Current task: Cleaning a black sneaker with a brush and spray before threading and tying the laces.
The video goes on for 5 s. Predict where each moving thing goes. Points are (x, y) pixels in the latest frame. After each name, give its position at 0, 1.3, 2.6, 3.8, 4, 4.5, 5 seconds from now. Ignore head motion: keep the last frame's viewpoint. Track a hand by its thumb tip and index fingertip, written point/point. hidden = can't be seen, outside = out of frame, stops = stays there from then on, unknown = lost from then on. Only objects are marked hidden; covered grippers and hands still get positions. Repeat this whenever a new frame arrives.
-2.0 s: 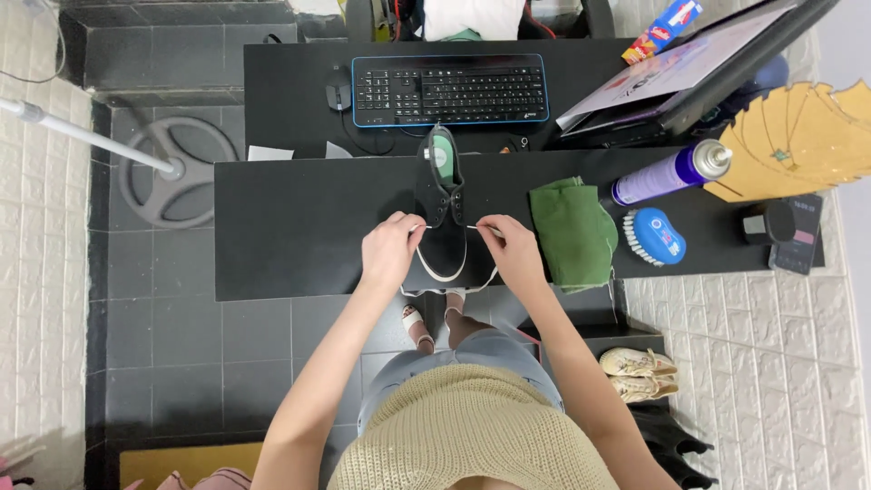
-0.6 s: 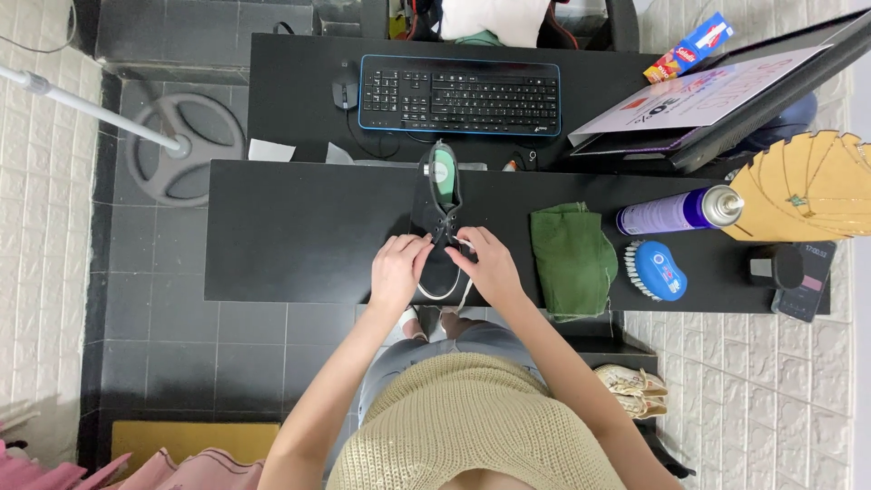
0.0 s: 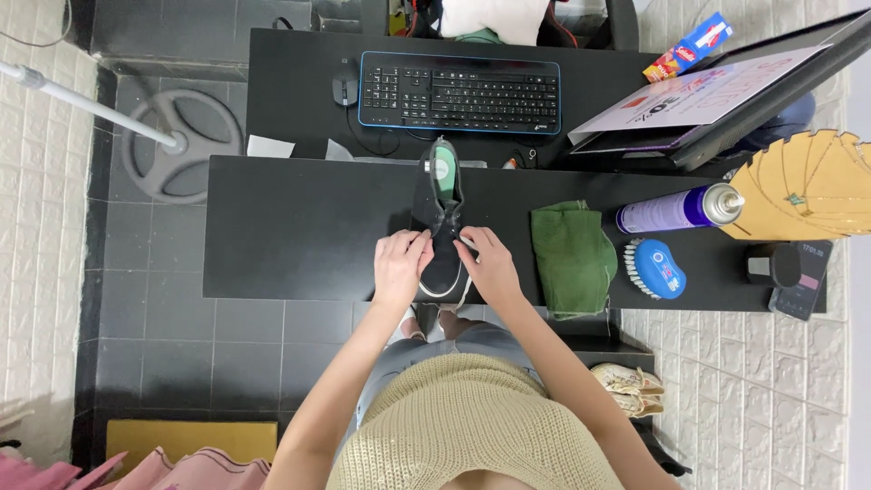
white shoelace: (465, 279) (436, 299) (437, 247) (462, 255) stops
black sneaker: (440, 219) (436, 240) (437, 235) (438, 270) (438, 270) (438, 270) (439, 233)
left hand: (430, 241)/(431, 233) (450, 228)/(446, 221) (427, 293)/(427, 282) (467, 219)/(474, 218) (472, 213)/(479, 213) (477, 212)/(474, 207) (440, 257)/(451, 233)
right hand: (457, 245)/(461, 237) (445, 233)/(444, 221) (466, 221)/(462, 216) (461, 200)/(465, 178) (466, 193)/(469, 171) (460, 192)/(454, 182) (462, 191)/(461, 180)

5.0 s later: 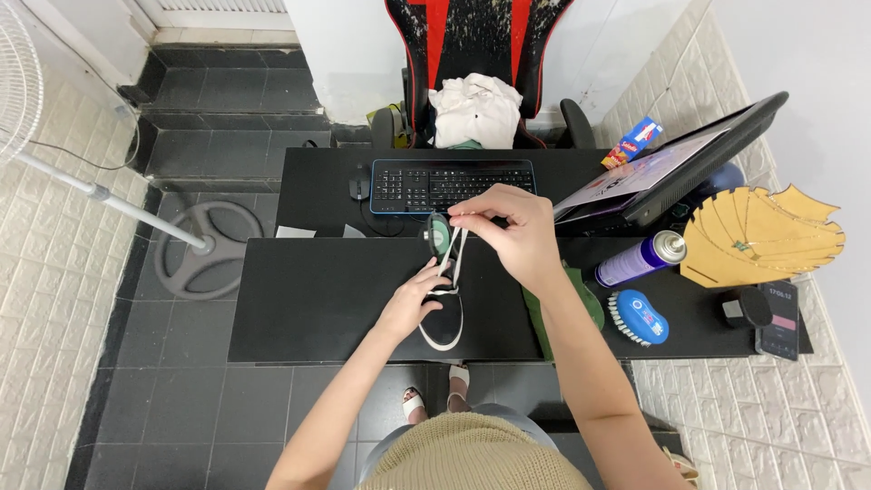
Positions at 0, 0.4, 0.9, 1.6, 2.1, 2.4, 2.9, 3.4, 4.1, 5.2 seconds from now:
white shoelace: (453, 259) (461, 249) (440, 243) (440, 260) (439, 264) (439, 266) (438, 264) (438, 264) (445, 257) (444, 257)
left hand: (443, 305)/(451, 283) (432, 287)/(436, 286) (424, 277)/(425, 273) (431, 300)/(431, 290) (425, 303)/(433, 293) (426, 303)/(432, 299) (425, 301)/(428, 303) (425, 302)/(431, 297) (436, 280)/(431, 275) (434, 284)/(429, 281)
right hand: (452, 217)/(450, 207) (489, 205)/(488, 196) (472, 202)/(474, 185) (460, 292)/(465, 286) (458, 289)/(458, 287) (457, 289)/(455, 287) (461, 283)/(458, 281) (459, 283)/(452, 277) (469, 275)/(455, 269) (466, 302)/(462, 290)

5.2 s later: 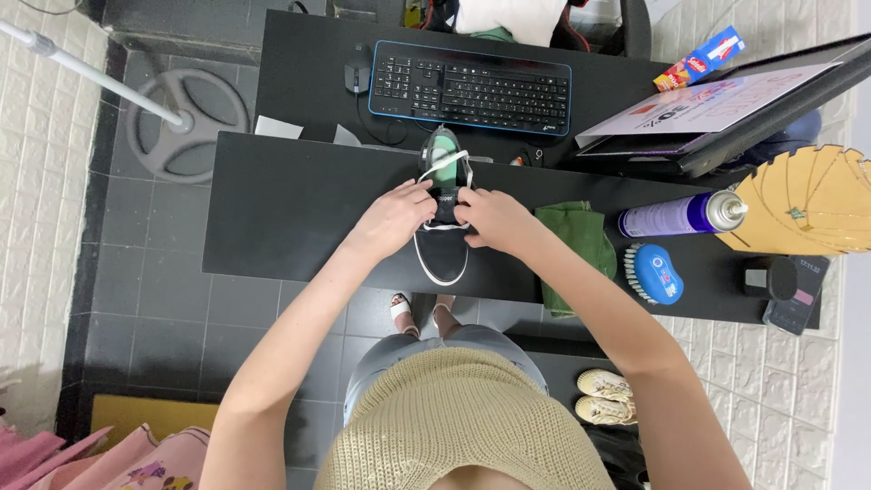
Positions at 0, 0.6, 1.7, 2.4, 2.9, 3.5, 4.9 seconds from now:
left hand: (437, 216)/(432, 210) (444, 218)/(437, 209) (462, 221)/(456, 221) (461, 219)/(456, 219) (454, 222)/(456, 220) (461, 205)/(460, 187) (449, 218)/(451, 225)

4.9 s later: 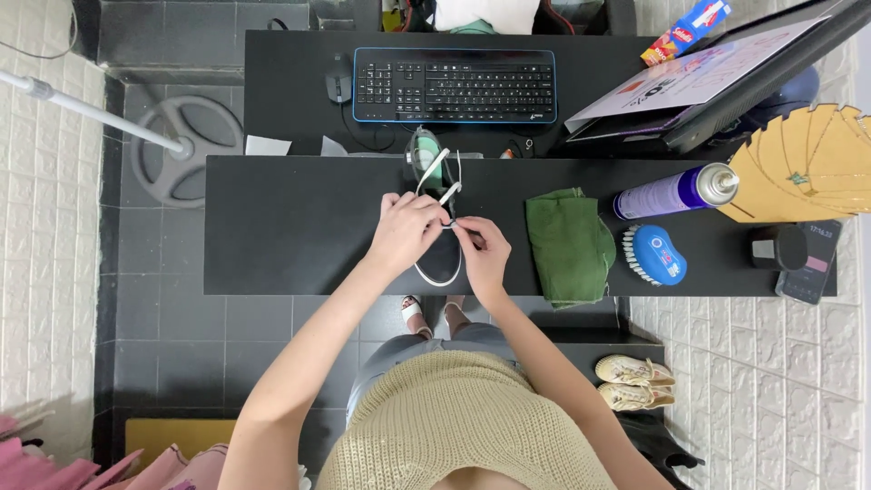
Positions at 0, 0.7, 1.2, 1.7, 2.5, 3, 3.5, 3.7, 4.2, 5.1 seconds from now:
white shoelace: (448, 192) (446, 194) (449, 196) (449, 198) (451, 198) (447, 202) (440, 199) (439, 205) (434, 204) (432, 209)
left hand: (437, 219)/(439, 226) (443, 217)/(436, 224) (439, 222)/(435, 227) (432, 224)/(430, 226) (443, 218)/(436, 221) (438, 218)/(429, 214) (423, 204)/(428, 196) (425, 207)/(400, 203) (421, 194)/(428, 196) (429, 155)/(438, 141)
right hand: (456, 226)/(457, 221) (457, 215)/(455, 221) (448, 234)/(459, 219) (451, 227)/(458, 222) (454, 227)/(457, 214) (454, 228)/(459, 220) (454, 227)/(459, 212) (449, 228)/(459, 203) (449, 215)/(448, 208) (447, 152)/(442, 137)

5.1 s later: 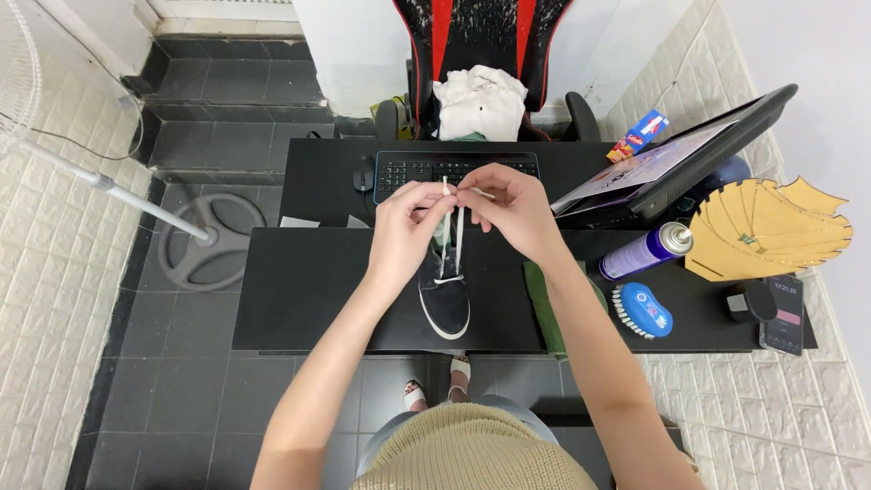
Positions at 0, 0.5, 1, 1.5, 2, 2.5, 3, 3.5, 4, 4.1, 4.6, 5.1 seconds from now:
white shoelace: (452, 240) (450, 248) (451, 242) (449, 249) (441, 247) (444, 265) (447, 280) stops
left hand: (451, 199)/(457, 190) (447, 205)/(455, 199) (469, 224)/(469, 222) (461, 236)/(461, 229) (449, 228)/(449, 221) (351, 246)/(336, 214) (419, 283)/(421, 285) (427, 275)/(428, 278) (435, 274)/(445, 249) (434, 275)/(439, 258) (428, 277)/(429, 273) (438, 282)/(431, 277)
right hand: (463, 198)/(459, 188) (475, 196)/(470, 195) (475, 204)/(469, 181) (455, 235)/(457, 221) (443, 268)/(448, 235) (556, 216)/(547, 211) (476, 272)/(473, 269) (471, 266)/(468, 265) (462, 269)/(453, 254) (461, 267)/(450, 254) (463, 269)/(452, 259) (465, 272)/(456, 266)

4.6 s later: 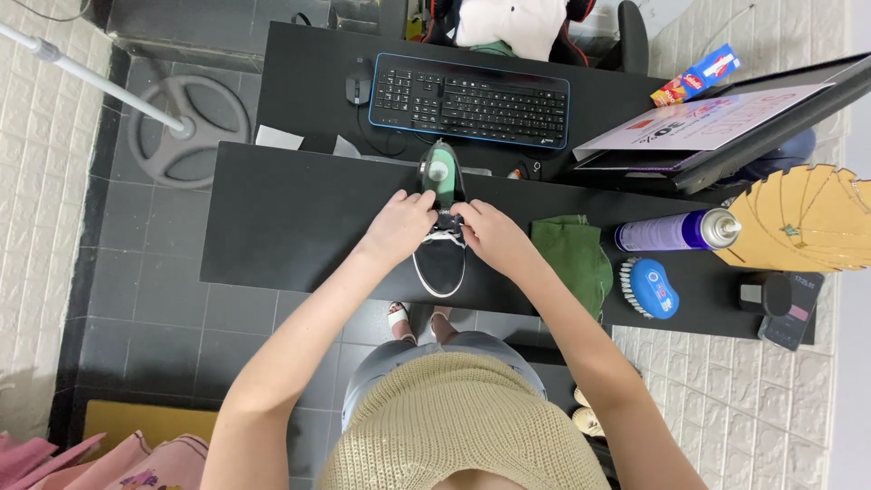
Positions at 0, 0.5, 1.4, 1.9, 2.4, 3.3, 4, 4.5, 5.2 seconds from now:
white shoelace: (444, 235) (445, 235) (443, 235) (450, 235) (449, 223) (435, 213) (435, 200) (438, 201) (448, 227)
left hand: (424, 227)/(425, 224) (435, 236)/(427, 229) (438, 228)/(433, 228) (457, 199)/(461, 203) (475, 178)/(480, 173) (445, 221)/(441, 221) (456, 238)/(448, 235) (455, 227)/(446, 221) (453, 220)/(447, 218)
right hand: (465, 228)/(454, 215) (467, 230)/(457, 221) (462, 228)/(465, 227) (463, 194)/(462, 192) (497, 168)/(485, 150) (453, 228)/(467, 219) (452, 233)/(464, 226) (461, 227)/(464, 223) (458, 230)/(466, 222)

